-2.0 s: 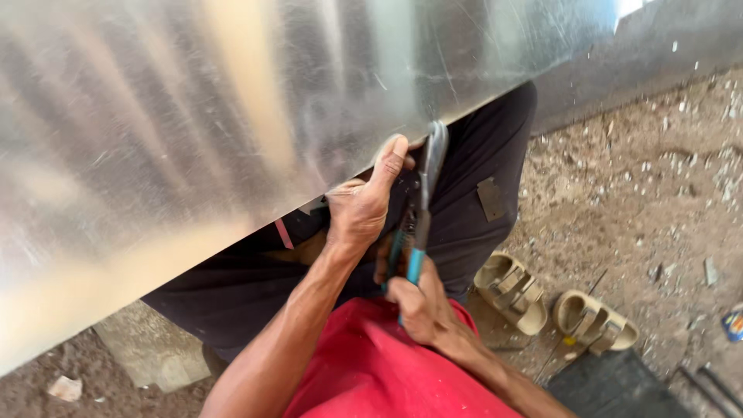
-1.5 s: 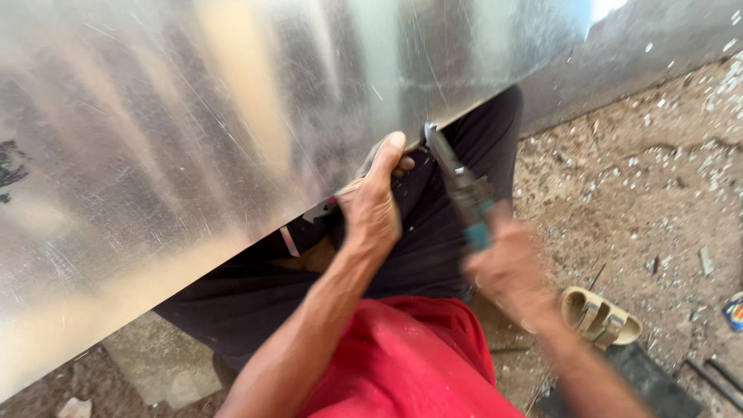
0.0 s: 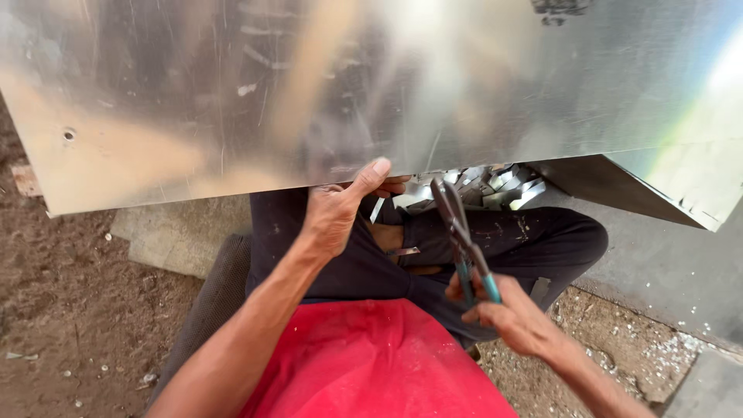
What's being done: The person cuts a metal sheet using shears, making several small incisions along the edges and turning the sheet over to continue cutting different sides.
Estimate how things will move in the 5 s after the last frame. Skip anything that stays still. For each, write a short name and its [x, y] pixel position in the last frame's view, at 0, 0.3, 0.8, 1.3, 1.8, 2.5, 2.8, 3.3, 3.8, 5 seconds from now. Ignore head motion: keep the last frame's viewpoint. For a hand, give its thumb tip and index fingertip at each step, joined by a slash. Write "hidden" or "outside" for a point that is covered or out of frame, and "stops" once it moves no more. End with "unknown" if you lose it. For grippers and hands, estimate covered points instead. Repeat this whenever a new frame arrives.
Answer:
large shiny metal sheet: [348, 93] [338, 113] [363, 111] [382, 113] [406, 106] [377, 111] [470, 142] [484, 134] [490, 139] [485, 145]
teal-handled metal shears: [464, 242] [460, 233] [498, 231] [497, 234] [512, 300] [466, 342] stops
small dark metal marking gauge: [540, 289] [540, 289] [540, 289] [540, 289] [540, 289] [571, 304] [580, 311] [591, 285] [602, 261] hidden
left hand: [386, 165]/[396, 165] [389, 184]/[399, 180] [443, 187]/[441, 174] [490, 201]/[498, 185] [546, 179]/[533, 187] [212, 199]/[208, 189] [414, 238]/[406, 249] [506, 259]/[495, 252] stops
right hand: [475, 312]/[457, 289] [489, 292]/[476, 275] [493, 300]/[476, 277] [458, 284]/[453, 276] [521, 340]/[525, 324] [557, 299]/[563, 290] [572, 304]/[587, 292] [573, 293]/[574, 282] [601, 270]/[609, 260] [573, 319]/[566, 305]

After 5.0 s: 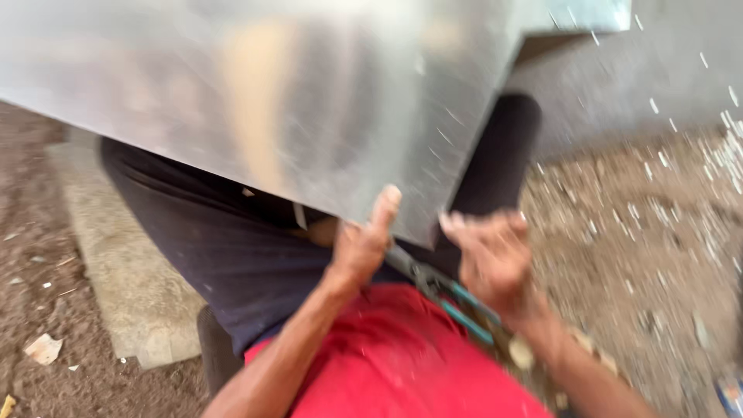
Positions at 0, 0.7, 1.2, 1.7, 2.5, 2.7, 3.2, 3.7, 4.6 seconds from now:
large shiny metal sheet: [308, 99] [383, 97] [429, 105] [413, 107] [202, 87] [183, 100] [192, 93] [246, 90] [235, 70]
teal-handled metal shears: [432, 286] [468, 302] [521, 257] [510, 245] [341, 241] [319, 246] [336, 237] [347, 240] [387, 234]
left hand: [395, 190]/[393, 191] [488, 185]/[486, 185] [522, 186]/[517, 188] [514, 187]/[510, 185] [229, 231]/[235, 237] [215, 230]/[225, 231] [231, 228]/[241, 235] [279, 235]/[284, 238] [232, 221]/[214, 214]
right hand: [477, 208]/[459, 198] [488, 338]/[485, 327] [531, 313]/[502, 286] [507, 302]/[492, 294] [388, 293]/[364, 279] [359, 296]/[338, 272] [372, 280]/[363, 263] [387, 278]/[379, 264] [429, 273]/[414, 257]

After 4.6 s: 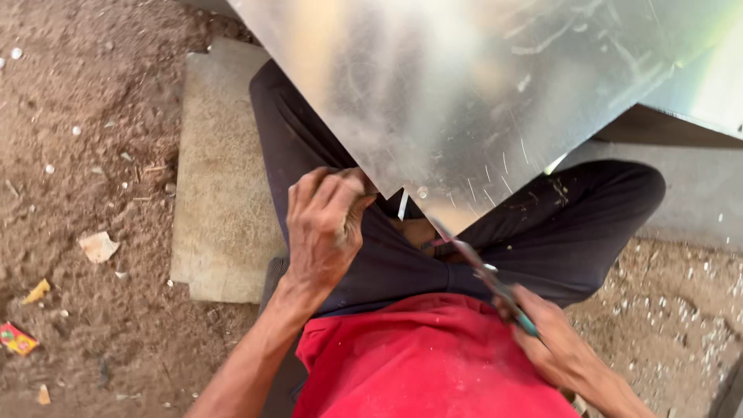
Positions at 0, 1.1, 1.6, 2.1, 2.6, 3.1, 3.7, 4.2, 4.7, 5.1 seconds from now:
large shiny metal sheet: [464, 81] [349, 94] [382, 76] [491, 115] [555, 143] [522, 139] [410, 90] [409, 80] [404, 88] [388, 95]
teal-handled metal shears: [488, 276] [415, 212] [440, 198] [550, 302] [556, 300] [555, 290] [481, 284] [479, 206] [486, 195] [432, 224]
left hand: [379, 209]/[366, 196] [299, 210]/[307, 190] [294, 165]/[303, 175] [569, 234]/[564, 226] [606, 246]/[604, 244] [581, 254]/[577, 246] [400, 210]/[386, 201] [389, 181]/[387, 166] [393, 177]/[394, 169] [397, 179]/[392, 171]
right hand: [517, 330]/[504, 308] [468, 256]/[445, 236] [506, 238]/[493, 230] [526, 366]/[503, 326] [534, 353]/[524, 317] [526, 331]/[518, 316] [506, 324]/[496, 316] [521, 261]/[493, 239] [524, 245]/[512, 237] [437, 299]/[426, 279]

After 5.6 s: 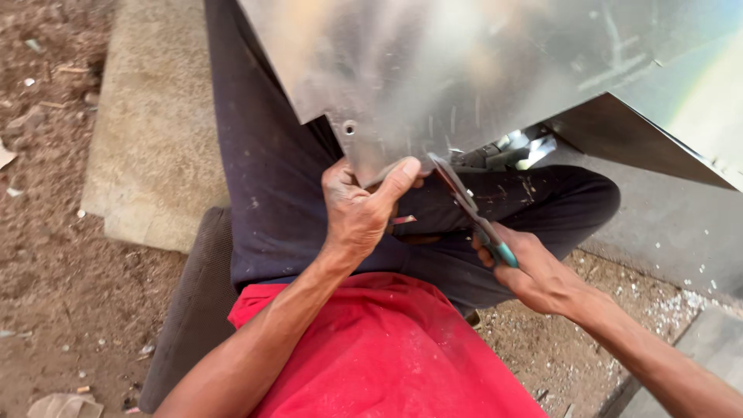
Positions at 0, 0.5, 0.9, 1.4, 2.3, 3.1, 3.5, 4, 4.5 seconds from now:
large shiny metal sheet: [459, 67] [456, 74] [450, 76] [451, 73] [444, 66] [459, 63] [453, 61] [446, 31] [515, 33]
teal-handled metal shears: [474, 215] [487, 202] [429, 230] [411, 241] [455, 314] [460, 323] stops
left hand: [410, 167]/[411, 161] [417, 167]/[418, 165] [421, 175]/[416, 172] [363, 187]/[363, 177] [425, 188]/[419, 189] [462, 179]/[455, 193] [418, 173]/[445, 158] [310, 116]/[339, 105] [403, 205]/[402, 215]
right hand: [507, 270]/[487, 244] [506, 255]/[505, 253] [420, 305]/[414, 283] [432, 301]/[415, 274] [462, 364]/[459, 350] [480, 246]/[486, 233] [487, 258]/[484, 251] [390, 201]/[406, 186] [406, 285]/[415, 267]

